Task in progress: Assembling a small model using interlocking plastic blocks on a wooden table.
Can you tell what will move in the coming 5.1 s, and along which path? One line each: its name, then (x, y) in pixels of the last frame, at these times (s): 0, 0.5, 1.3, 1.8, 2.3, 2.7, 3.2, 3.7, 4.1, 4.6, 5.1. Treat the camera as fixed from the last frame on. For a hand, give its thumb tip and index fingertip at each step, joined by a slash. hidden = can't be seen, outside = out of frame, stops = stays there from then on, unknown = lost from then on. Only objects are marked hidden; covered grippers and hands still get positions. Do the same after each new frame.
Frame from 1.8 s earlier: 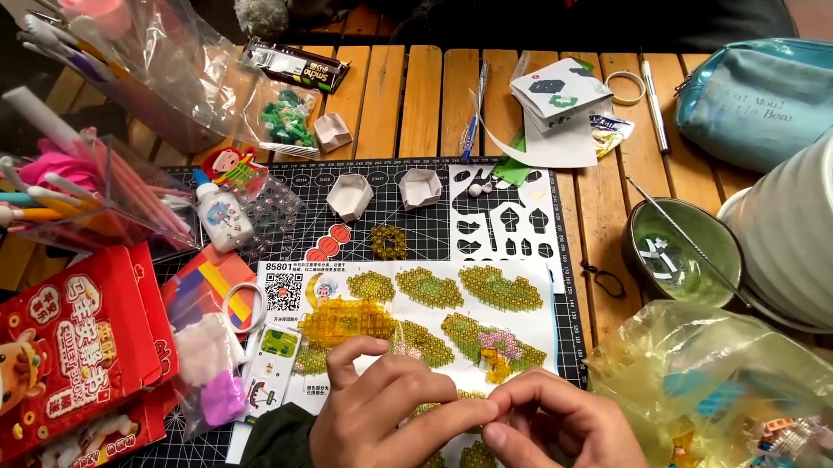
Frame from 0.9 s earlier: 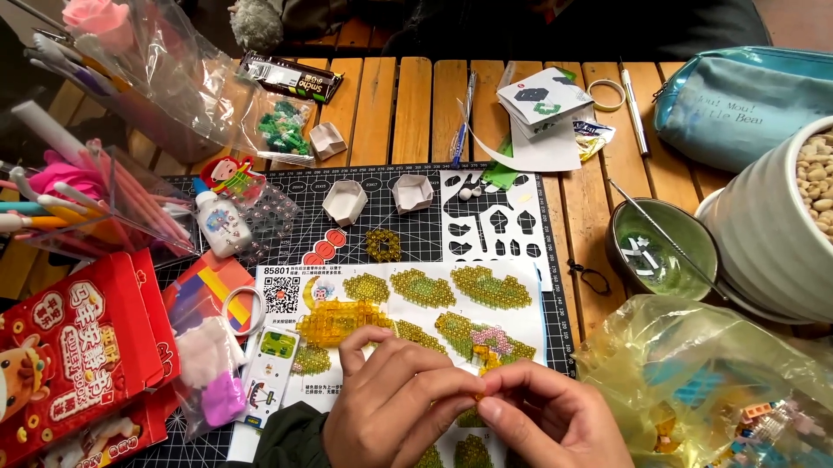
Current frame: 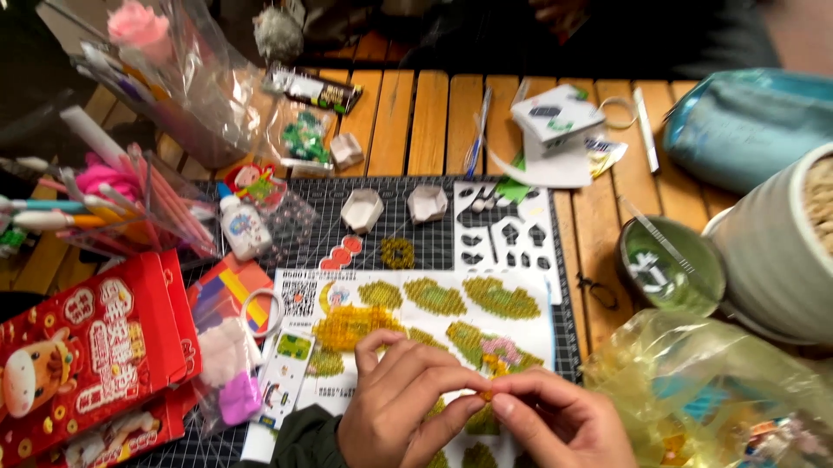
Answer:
small translucent yellow block assembly: (496, 367) (496, 367) hidden hidden (498, 336) (538, 333) (587, 286) (604, 282) (589, 284) (570, 302) (494, 353)
tiny yellow block: (488, 394) hidden hidden hidden hidden hidden (437, 334) (429, 338) (449, 353) (449, 342) (454, 365)
left hand: (480, 395)/(483, 384) (485, 412)/(459, 382) (470, 397)/(462, 389) (472, 417)/(470, 406) (469, 389)/(470, 374) (476, 396)/(480, 376) (429, 351)/(433, 338) (425, 351)/(434, 338) (444, 362)/(451, 348) (445, 349)/(449, 337) (447, 367)/(451, 352)
right hand: (496, 405)/(485, 390) (498, 351)/(514, 351) (495, 406)/(509, 396) (501, 402)/(496, 363) (506, 362)/(491, 344) (554, 345)/(531, 349) (597, 298)/(566, 308) (614, 297)/(591, 298) (598, 297)/(572, 291) (564, 322)/(556, 300) (501, 368)/(488, 365)

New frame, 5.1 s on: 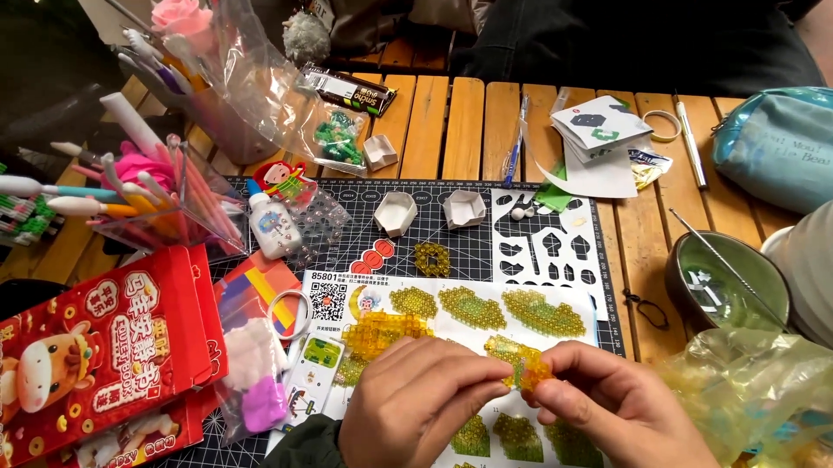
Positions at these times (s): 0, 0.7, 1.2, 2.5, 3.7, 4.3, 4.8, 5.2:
small translucent yellow block assembly: (532, 371) (526, 371) (528, 371) (540, 372) (688, 324) (547, 361) (532, 373) (533, 378)
tiny yellow block: (509, 381) (507, 376) (507, 376) (514, 384) (499, 364) (517, 379) (514, 380) hidden
right hand: (542, 387)/(526, 383) (542, 396)/(530, 378) (542, 390)/(522, 376) (557, 400)/(550, 391) (686, 344)/(664, 326) (560, 386)/(544, 364) (541, 395)/(516, 374) (543, 401)/(520, 384)

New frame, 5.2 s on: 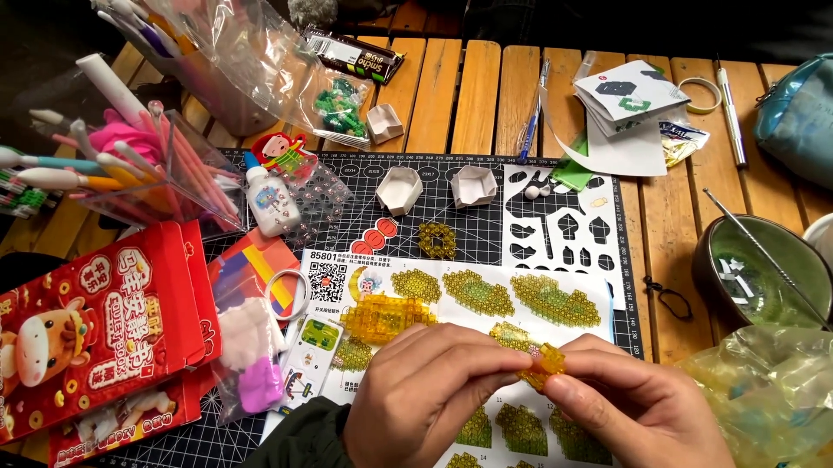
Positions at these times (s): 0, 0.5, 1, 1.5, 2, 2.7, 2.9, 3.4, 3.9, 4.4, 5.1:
left hand: (511, 373)/(528, 356) (512, 379)/(526, 363) (518, 376)/(520, 363) (512, 384)/(520, 360) (517, 379)/(522, 361) (532, 395)/(532, 376) (535, 400)/(531, 386) (533, 393)/(529, 380) (534, 397)/(526, 384) (532, 394)/(522, 381) (522, 390)/(516, 376)
right hand: (553, 389)/(529, 370) (549, 390)/(530, 369) (548, 383)/(527, 367) (578, 383)/(529, 372) (541, 383)/(525, 365) (819, 337)/(744, 324) (815, 343)/(738, 329) (812, 346)/(740, 332) (813, 346)/(739, 330) (786, 341)/(728, 329) unknown

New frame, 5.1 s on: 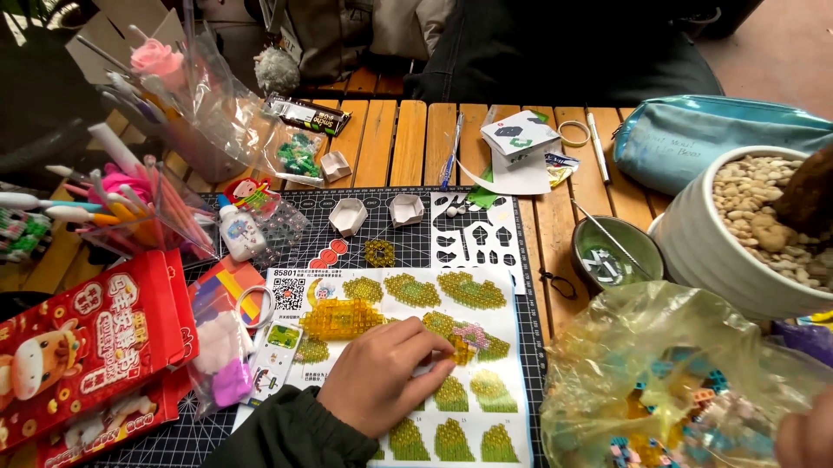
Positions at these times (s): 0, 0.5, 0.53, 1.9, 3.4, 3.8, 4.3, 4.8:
single translucent amber block: hidden hidden hidden hidden (815, 434) (809, 431) outside outside

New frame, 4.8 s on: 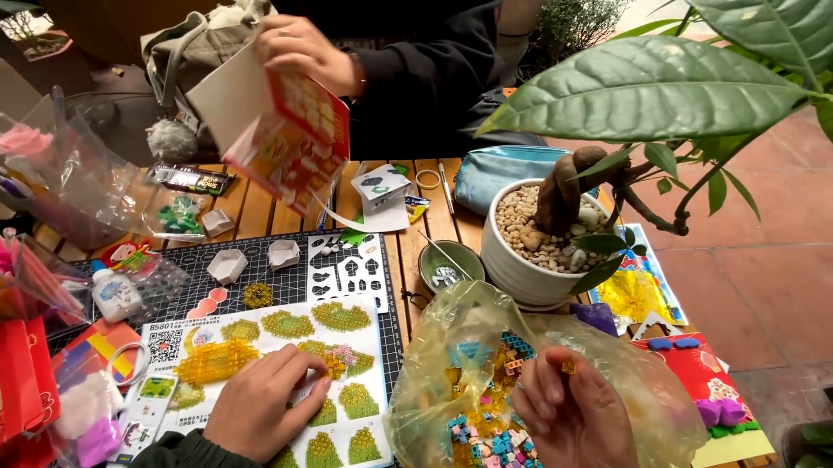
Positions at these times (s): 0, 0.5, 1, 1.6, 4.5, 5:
right hand: (575, 363)/(548, 350) (573, 374)/(550, 346) (594, 368)/(564, 356) (554, 393)/(558, 356) unknown

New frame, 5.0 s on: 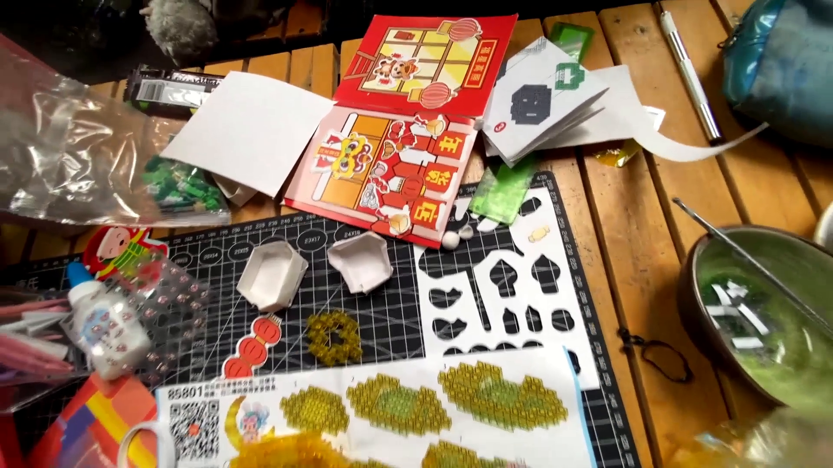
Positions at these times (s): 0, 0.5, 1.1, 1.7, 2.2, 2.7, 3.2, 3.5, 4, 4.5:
yellow plastic bag of blocks: (755, 446) outside outside outside outside stops

